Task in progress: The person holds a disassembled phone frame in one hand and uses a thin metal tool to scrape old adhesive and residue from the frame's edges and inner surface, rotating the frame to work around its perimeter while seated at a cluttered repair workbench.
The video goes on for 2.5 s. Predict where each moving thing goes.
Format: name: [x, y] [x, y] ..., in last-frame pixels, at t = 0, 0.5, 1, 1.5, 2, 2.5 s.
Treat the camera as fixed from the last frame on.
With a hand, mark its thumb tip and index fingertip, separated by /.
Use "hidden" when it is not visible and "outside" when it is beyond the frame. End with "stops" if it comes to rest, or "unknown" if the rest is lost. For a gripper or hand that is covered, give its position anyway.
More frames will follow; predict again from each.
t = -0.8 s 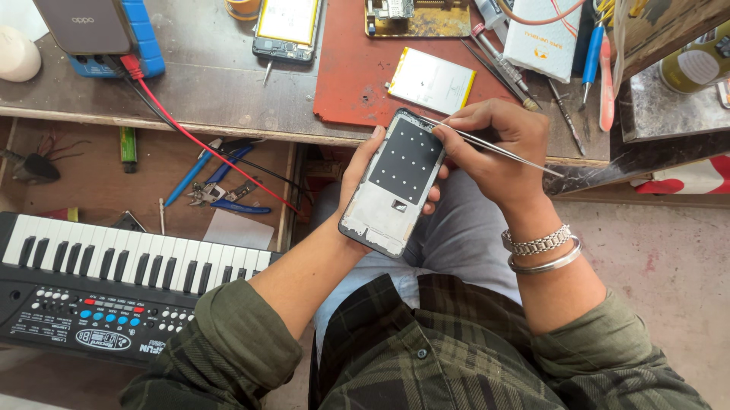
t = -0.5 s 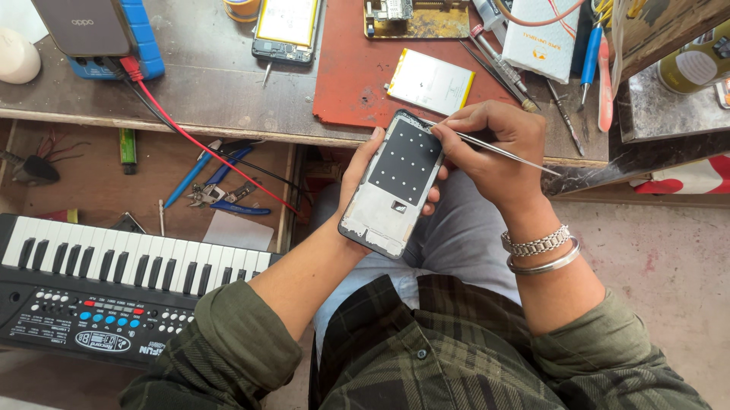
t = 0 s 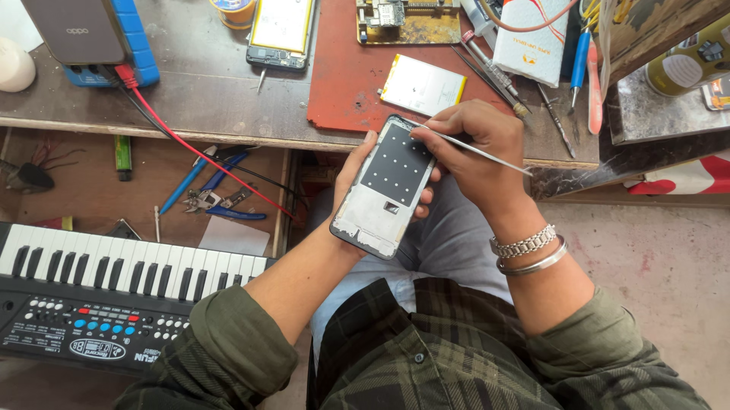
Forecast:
metal tweezers: [468, 147] [481, 151] [469, 144] [484, 139] [465, 135] [527, 128]
left hand: [365, 131]/[424, 144] [368, 130]/[427, 144] [368, 131]/[424, 143] [370, 130]/[428, 147] [369, 131]/[426, 144] [378, 135]/[441, 157]
right hand: [421, 134]/[437, 132] [424, 129]/[442, 136] [419, 128]/[433, 130] [421, 118]/[432, 128] [414, 126]/[422, 128] [478, 107]/[489, 88]

